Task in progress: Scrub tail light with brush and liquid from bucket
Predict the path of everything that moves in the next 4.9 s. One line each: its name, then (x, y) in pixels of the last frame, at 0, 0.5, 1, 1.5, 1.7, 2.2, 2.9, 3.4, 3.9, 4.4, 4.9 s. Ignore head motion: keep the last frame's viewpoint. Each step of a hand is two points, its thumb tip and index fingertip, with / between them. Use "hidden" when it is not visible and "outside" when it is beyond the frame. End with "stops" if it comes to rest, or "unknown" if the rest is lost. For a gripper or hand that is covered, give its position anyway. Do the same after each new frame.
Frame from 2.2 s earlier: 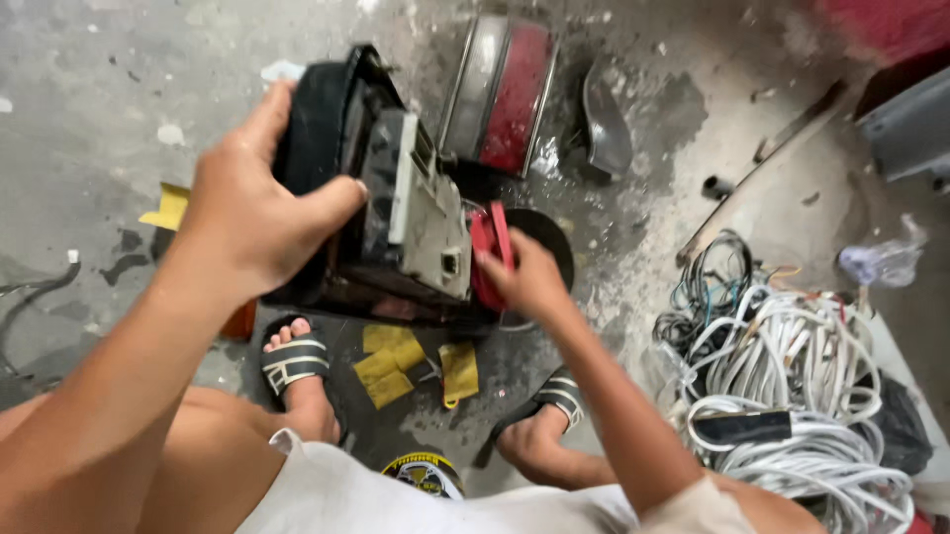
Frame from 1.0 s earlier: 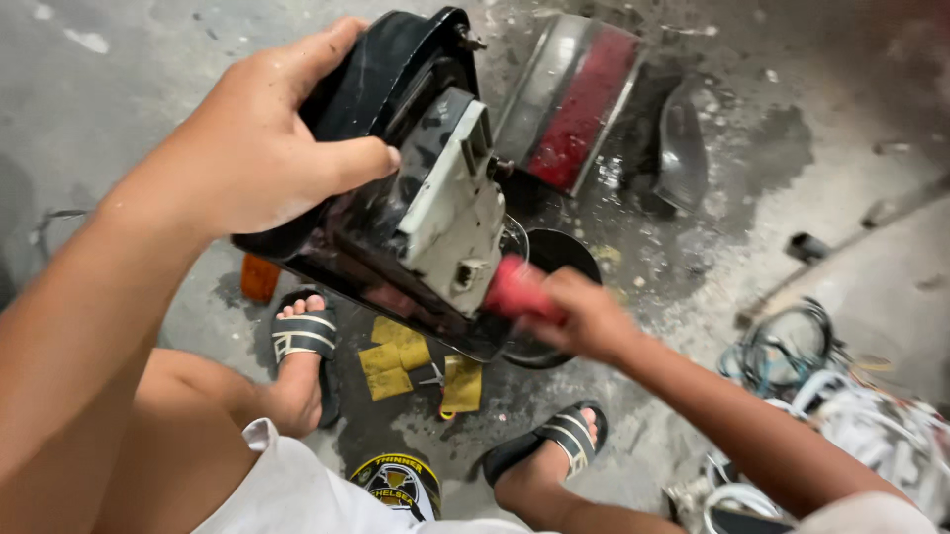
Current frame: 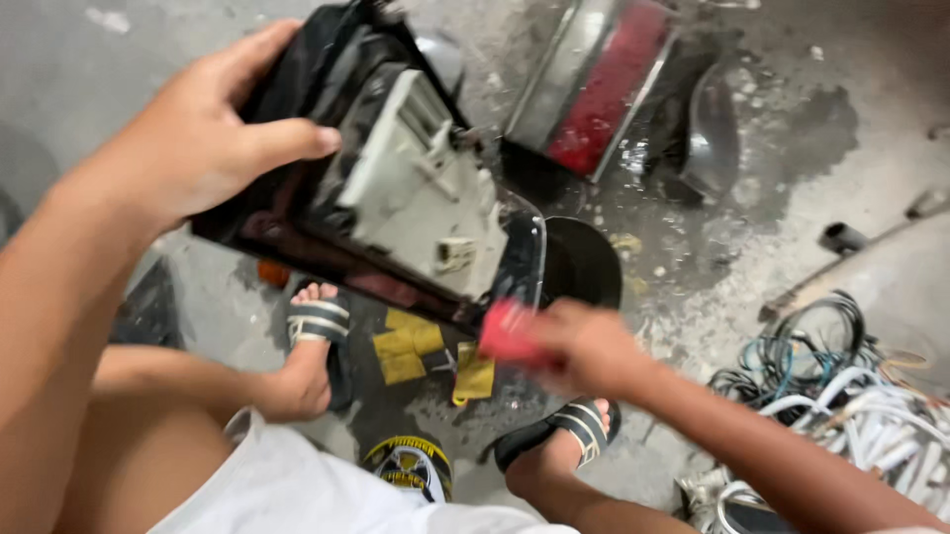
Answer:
black tail light housing with grey back plate: (383, 178) (369, 179) (359, 171) (357, 171) (345, 180) (362, 192) (412, 133) (379, 233) (429, 279) (424, 289) (427, 377)
red scrub brush: (515, 334) (521, 319) (528, 342) (531, 327) (535, 280) (521, 360) (608, 263) (583, 307) (539, 258) (592, 269) (552, 291)
left hand: (329, 156)/(323, 55) (315, 103)/(295, 42) (288, 96)/(280, 54) (291, 92)/(274, 46) (285, 94)/(266, 54) (295, 96)/(283, 109) (331, 79)/(322, 37) (273, 236)/(241, 42) (365, 316)/(368, 170) (359, 305)/(350, 174) (398, 409)/(399, 281)
right hand: (523, 380)/(509, 329) (541, 351)/(526, 300) (544, 364)/(529, 334) (539, 340)/(536, 324) (545, 322)/(543, 271) (542, 376)/(518, 350) (599, 296)/(615, 269) (559, 316)/(585, 309) (512, 252)/(516, 258) (572, 310)/(591, 271) (545, 328)/(573, 278)

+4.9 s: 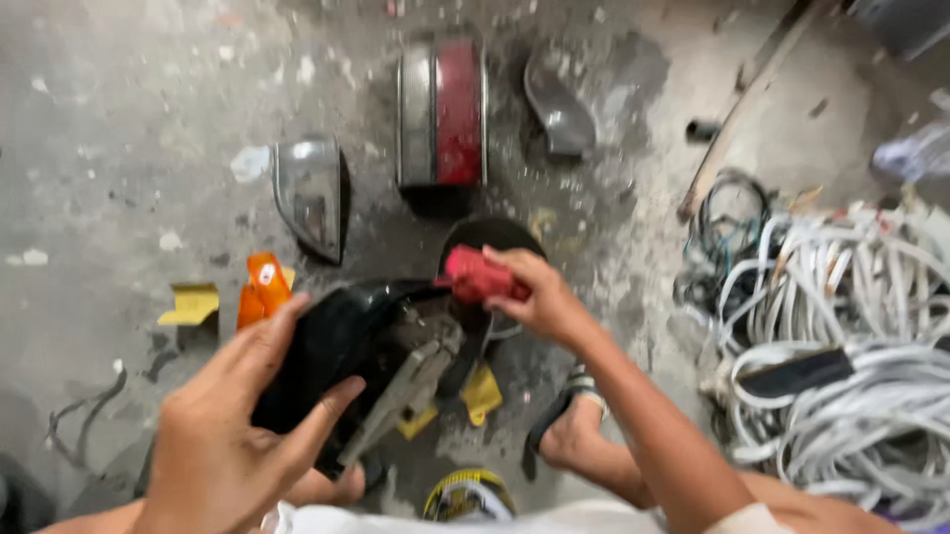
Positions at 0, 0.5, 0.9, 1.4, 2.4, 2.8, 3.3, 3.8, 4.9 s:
black tail light housing with grey back plate: (364, 363) (334, 342) (318, 326) (322, 309) (326, 331) (379, 352) (371, 323) (414, 325) (359, 289)
red scrub brush: (481, 276) (461, 260) (477, 266) (474, 297) (456, 246) (487, 271) (484, 245) (512, 245) (485, 256)
left hand: (355, 399)/(306, 302) (319, 384)/(271, 300) (291, 372)/(237, 281) (297, 351)/(256, 252) (339, 377)/(300, 281) (372, 393)/(358, 293) (337, 356)/(310, 254) (395, 348)/(372, 261) (349, 298)/(334, 243)
right hand: (491, 308)/(491, 257) (465, 298)/(468, 243) (479, 301)/(478, 254) (465, 309)/(478, 298) (463, 288)/(467, 239) (488, 292)/(500, 276) (486, 271)/(485, 239) (512, 285)/(509, 242) (485, 301)/(492, 267)

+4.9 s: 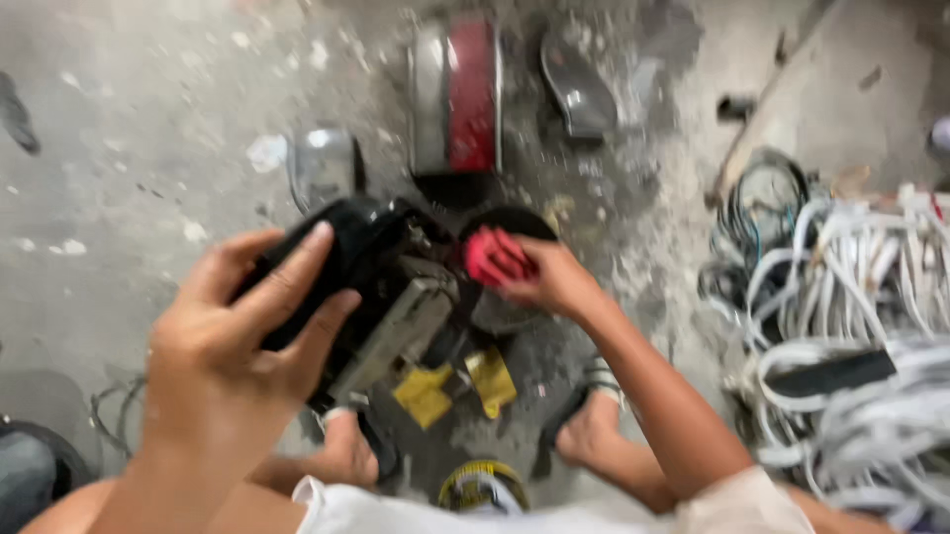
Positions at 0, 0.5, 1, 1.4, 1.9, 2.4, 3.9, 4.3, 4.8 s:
black tail light housing with grey back plate: (359, 297) (368, 288) (379, 263) (364, 250) (365, 244) (367, 257) (364, 251) (363, 253) (372, 247)
red scrub brush: (499, 260) (502, 264) (508, 272) (500, 299) (469, 323) (478, 323) (476, 328) (485, 297) (482, 317)
left hand: (350, 305)/(334, 251) (348, 296)/(336, 244) (333, 266)/(324, 208) (357, 228)/(347, 168) (366, 235)/(349, 161) (365, 243)/(352, 177) (360, 242)/(349, 171) (358, 239)/(347, 173) (371, 240)/(361, 171)
right hand: (499, 305)/(507, 271) (511, 305)/(515, 281) (496, 295)/(495, 266) (486, 297)/(530, 254) (458, 345)/(482, 297) (465, 352)/(485, 300) (472, 336)/(504, 274) (471, 317)/(509, 259) (473, 326)/(504, 271)

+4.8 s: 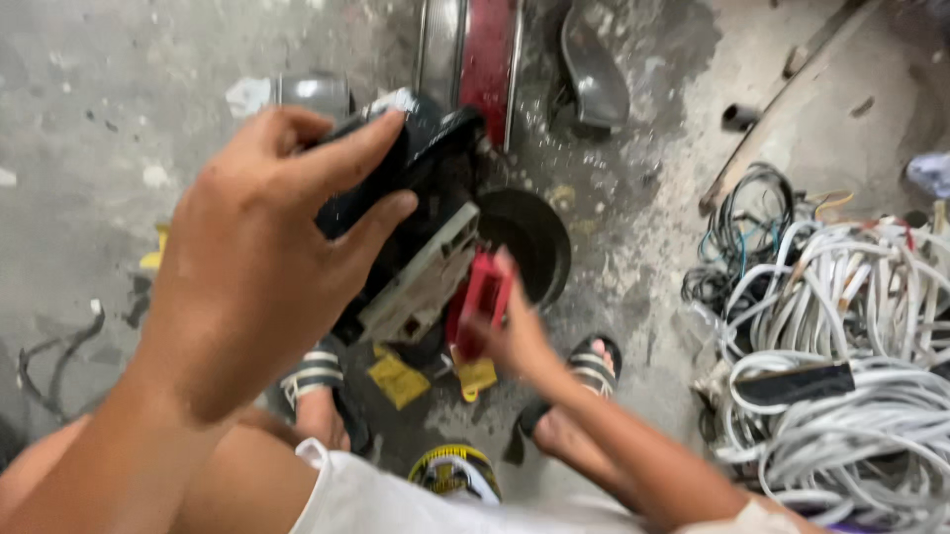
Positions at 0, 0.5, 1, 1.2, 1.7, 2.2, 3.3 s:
black tail light housing with grey back plate: (404, 225) (396, 234) (400, 231) (398, 218) (368, 244) (389, 250) (385, 249)
red scrub brush: (481, 304) (473, 315) (512, 273) (504, 275) (503, 288) (468, 337) (536, 297)
left hand: (403, 218)/(401, 134) (396, 225)/(391, 148) (393, 208)/(397, 133) (387, 197)/(389, 123) (374, 171)/(354, 112) (378, 183)/(359, 162) (362, 175)/(334, 153)
right hand: (473, 314)/(507, 257) (470, 314)/(501, 259) (502, 282)/(517, 269) (492, 281)/(505, 280) (493, 295)/(518, 262) (448, 344)/(483, 286) (518, 316)/(524, 277)

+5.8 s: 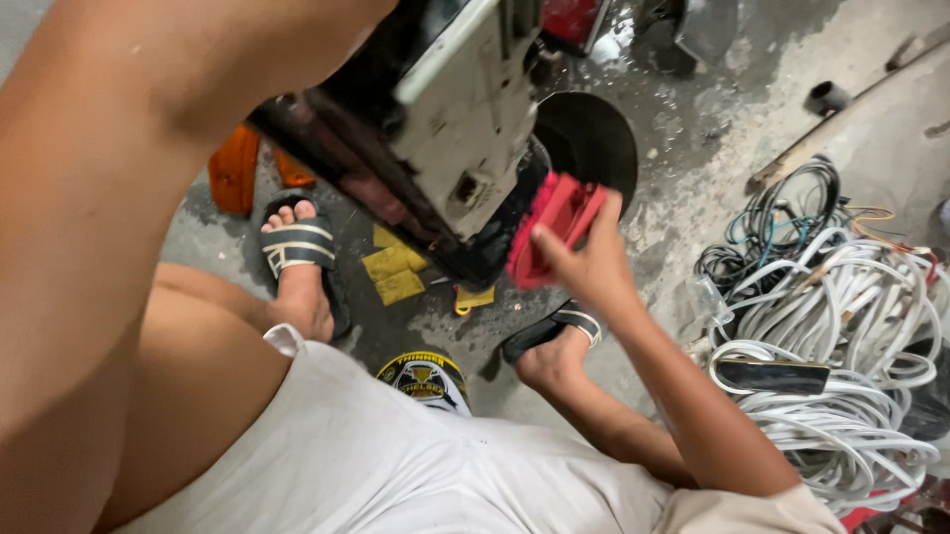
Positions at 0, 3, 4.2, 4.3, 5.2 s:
black tail light housing with grey back plate: (423, 119) hidden (541, 144) (559, 187) (528, 199)
red scrub brush: (554, 230) (567, 204) (709, 187) (683, 210) (591, 164)
right hand: (530, 238)/(586, 203) (558, 176)/(559, 182) (693, 204)/(679, 197) (698, 198)/(662, 212) (580, 188)/(598, 194)

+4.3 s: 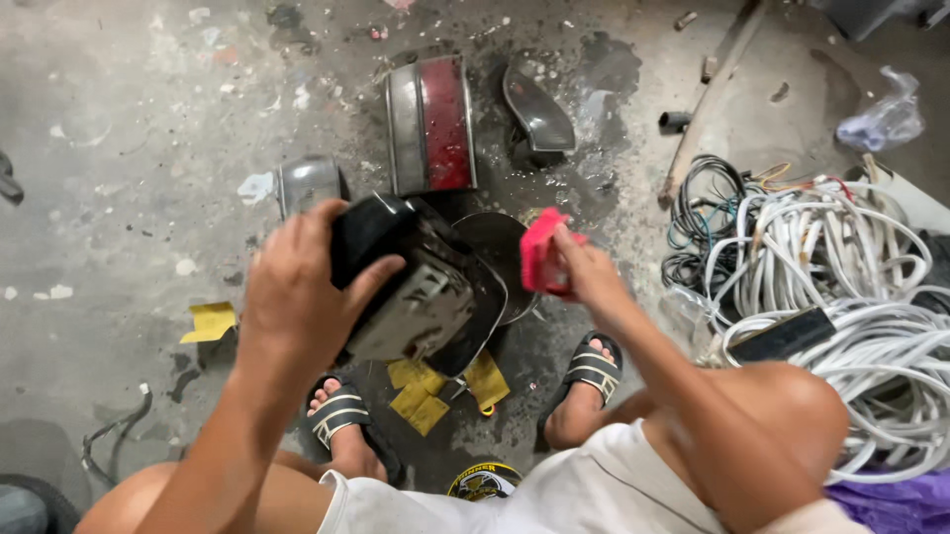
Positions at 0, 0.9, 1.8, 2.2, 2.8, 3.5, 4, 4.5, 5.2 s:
black tail light housing with grey back plate: (419, 285) (409, 299) (369, 307) (358, 289) (365, 278) (388, 297) (396, 298) (395, 307) (405, 288)
red scrub brush: (548, 254) (486, 255) (520, 261) (491, 261) (496, 263) (476, 281) (482, 285) (486, 280) (497, 262)
left hand: (392, 269)/(337, 218) (380, 290)/(325, 245) (341, 324)/(290, 258) (328, 297)/(278, 240) (348, 283)/(290, 230) (363, 295)/(313, 246) (377, 296)/(327, 246) (384, 308)/(329, 257) (373, 277)/(318, 227)
right hand: (546, 243)/(541, 261) (486, 273)/(504, 270) (497, 244)/(515, 258) (487, 268)/(495, 265) (500, 260)/(504, 257) (467, 284)/(480, 273) (477, 285)/(490, 282) (480, 287)/(494, 286) (496, 267)/(509, 253)

